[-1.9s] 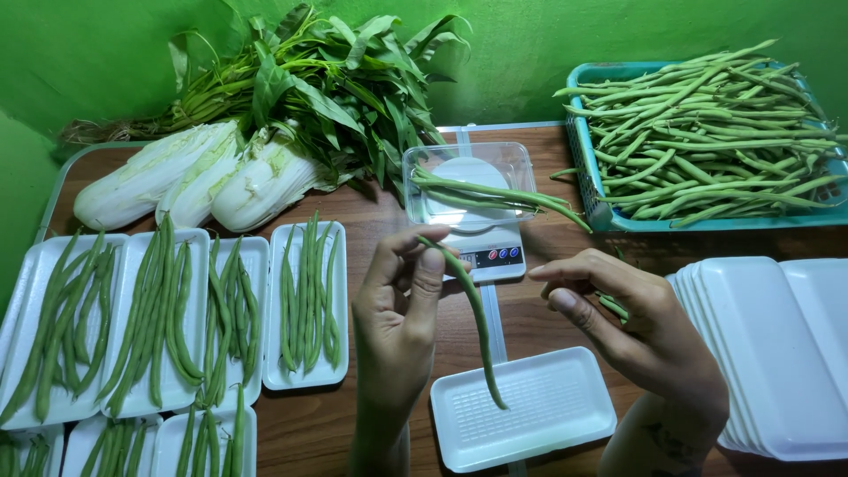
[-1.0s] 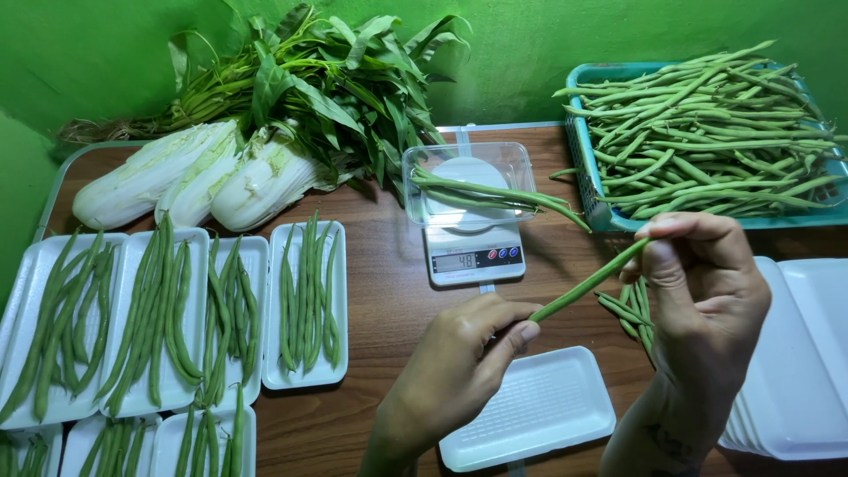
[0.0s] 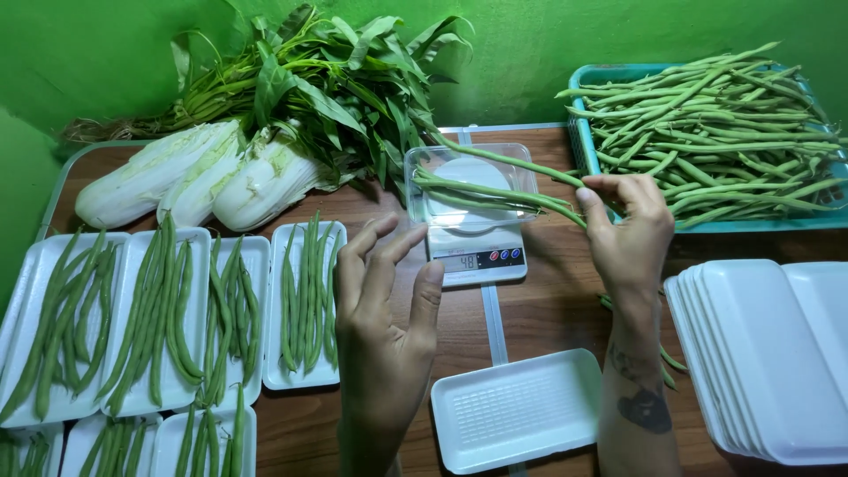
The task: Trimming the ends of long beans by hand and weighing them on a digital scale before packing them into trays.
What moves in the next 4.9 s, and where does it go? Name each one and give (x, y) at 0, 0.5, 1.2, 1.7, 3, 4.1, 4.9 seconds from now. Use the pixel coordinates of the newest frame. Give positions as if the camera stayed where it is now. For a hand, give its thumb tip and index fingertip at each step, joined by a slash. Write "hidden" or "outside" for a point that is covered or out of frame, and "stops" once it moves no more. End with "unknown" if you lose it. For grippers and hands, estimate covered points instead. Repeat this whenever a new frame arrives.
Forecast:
long green bean: (510, 160) (502, 181) hidden hidden hidden hidden hidden
long green bean: hidden hidden (713, 149) (772, 176) (524, 284) (659, 285) (511, 161)
left hand: (433, 269)/(426, 231) (440, 271)/(435, 235) (454, 275)/(450, 242) (457, 277)/(453, 242) (520, 297)/(519, 304) (519, 345)/(516, 356) (434, 274)/(405, 221)
right hand: (584, 190)/(586, 183) (598, 189)/(592, 166) (717, 165)/(720, 140) outside/(837, 168) (532, 312)/(518, 256) (810, 219)/(801, 218) (571, 184)/(573, 176)

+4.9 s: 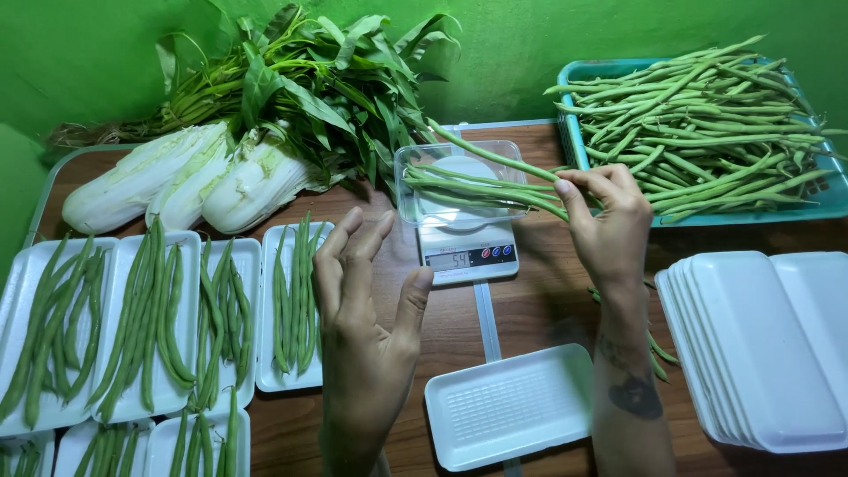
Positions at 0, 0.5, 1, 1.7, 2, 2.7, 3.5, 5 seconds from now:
bunch of green beans: (480, 191) (480, 191) (480, 191) (480, 191) (472, 185) (477, 173) (487, 327) (481, 334)
white foam tray: (514, 405) (514, 405) (514, 399) (499, 334) (495, 334) (495, 333) (494, 334) (490, 339)
left hand: (423, 273)/(392, 220) (426, 278)/(401, 226) (569, 416)/(563, 394) (522, 383)/(507, 358) (519, 380)/(504, 357) (507, 381)/(506, 354) (491, 391)/(511, 363) (518, 374)/(501, 332)
right hand: (560, 180)/(562, 173) (541, 293)/(533, 272) (529, 338)/(512, 329) (504, 232)/(494, 220) (466, 214)/(462, 162) (493, 200)/(501, 180) (507, 331)/(492, 313) (535, 284)/(517, 274)

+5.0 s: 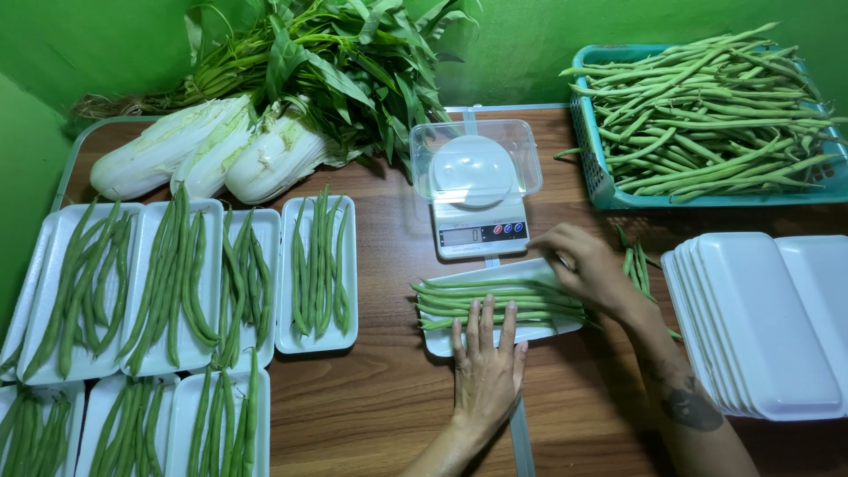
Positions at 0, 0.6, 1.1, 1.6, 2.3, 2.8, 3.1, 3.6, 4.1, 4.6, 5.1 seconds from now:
right hand: (546, 258)/(529, 248) (552, 301)/(536, 284) (545, 287)/(537, 264) (534, 280)/(534, 277) (528, 311)/(517, 294) (531, 298)/(520, 292) (527, 297)/(521, 282) (569, 291)/(572, 281) (540, 310)/(533, 302) (533, 290)/(537, 292) (566, 303)/(563, 290)

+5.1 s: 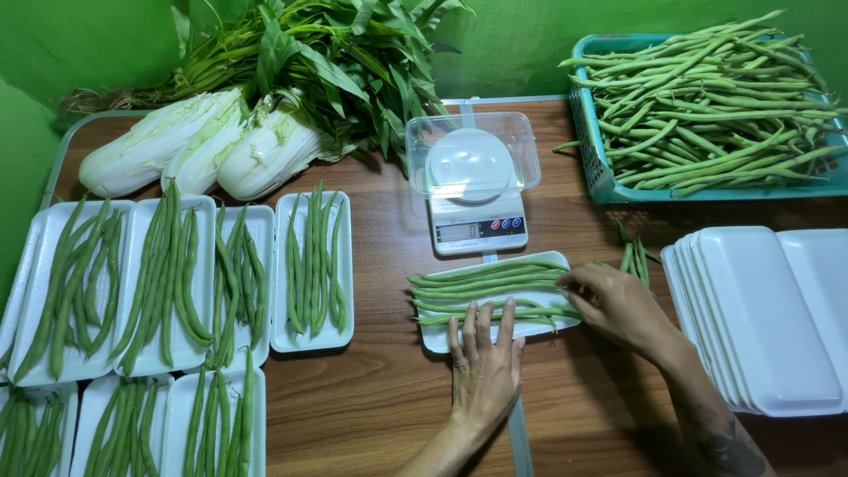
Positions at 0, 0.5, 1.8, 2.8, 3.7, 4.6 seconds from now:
left hand: (522, 342)/(510, 301) (521, 342)/(510, 309) (522, 343)/(508, 307) (523, 341)/(505, 305) (523, 339)/(508, 298) (537, 347)/(516, 275)
right hand: (565, 298)/(561, 285) (528, 305)/(532, 303) (554, 320)/(551, 299) (538, 326)/(534, 314) (520, 271)/(497, 257) (611, 239)/(594, 230)

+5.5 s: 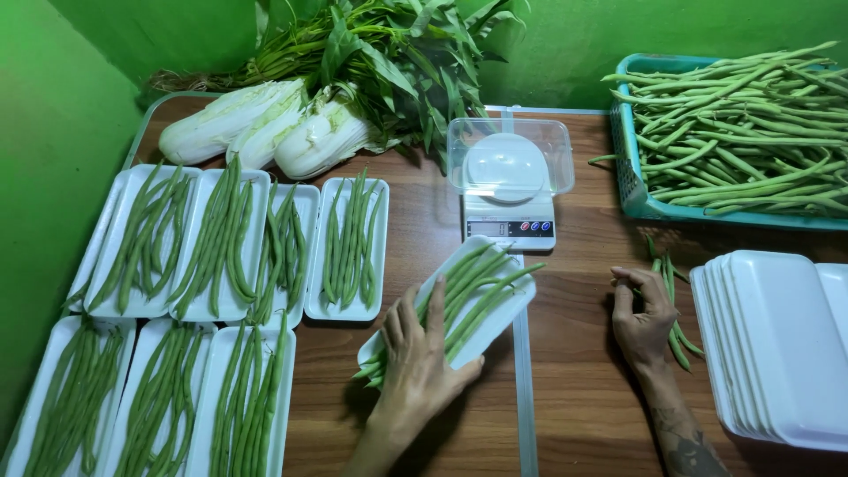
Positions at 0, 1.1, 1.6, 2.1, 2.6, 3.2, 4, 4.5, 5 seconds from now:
bunch of green beans: (450, 310) (296, 247) stops
white foam tray: (448, 315) (296, 251) stops
white foam tray: (798, 344) (798, 344) (798, 344) (798, 344) (798, 344) (798, 344) (783, 344) (624, 351) (522, 304)
left hand: (478, 363)/(438, 277) (342, 251)/(273, 224) (342, 248)/(272, 224) (332, 230)/(270, 210) (263, 186)/(270, 174) (282, 182)/(273, 158) (470, 241)/(468, 211) (516, 294)/(520, 225) (455, 299)/(453, 277)
right hand: (630, 276)/(616, 269) (613, 279)/(596, 276) (613, 281)/(597, 279) (613, 281)/(596, 281) (611, 280)/(595, 277) (610, 282)/(593, 277) (731, 309)/(827, 292) (601, 366)/(597, 285) (605, 258)/(595, 223)

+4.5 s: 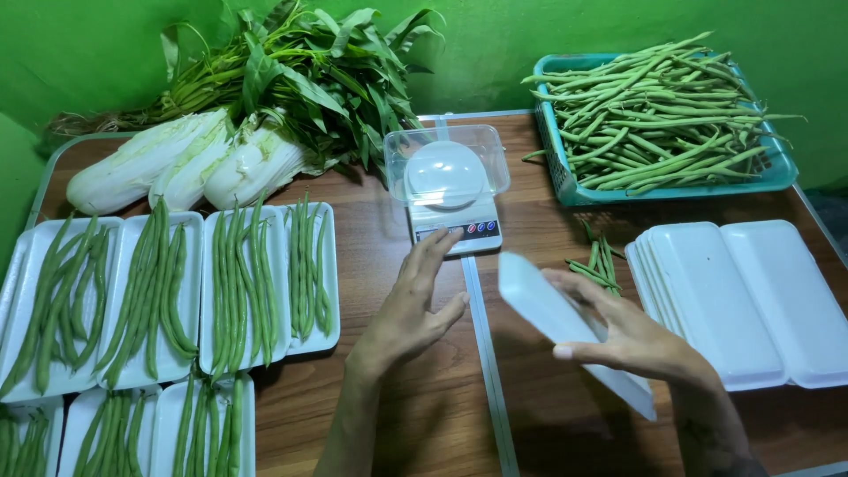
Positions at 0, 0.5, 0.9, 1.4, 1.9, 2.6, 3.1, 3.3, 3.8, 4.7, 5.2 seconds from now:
white foam tray: (576, 334) (480, 304) (483, 310) (485, 300) stops
hooked green bean: hidden hidden hidden (678, 84) (508, 201) (530, 196) (584, 158) (553, 166) (502, 126) (467, 133) (467, 133)
long green bean: hidden hidden hidden hidden hidden hidden hidden hidden hidden (603, 152) (576, 171)
left hand: (469, 297)/(463, 230) (414, 310)/(409, 289) (422, 302)/(406, 274) (446, 238)/(438, 215) (488, 184)/(492, 161) (541, 227)/(545, 224) (514, 244)/(532, 216) (479, 220)/(494, 195) (420, 179)/(403, 142) (457, 193)/(451, 155) (484, 201)/(484, 179)
right hand: (557, 353)/(543, 276) (546, 250)/(533, 218) (656, 144)/(655, 119) (690, 78)/(704, 65) (513, 215)/(505, 147) (573, 162)/(565, 160) (700, 139)/(724, 127) (662, 169)/(653, 161) (556, 160)/(559, 148) (599, 156)/(600, 148) (566, 235)/(558, 217)

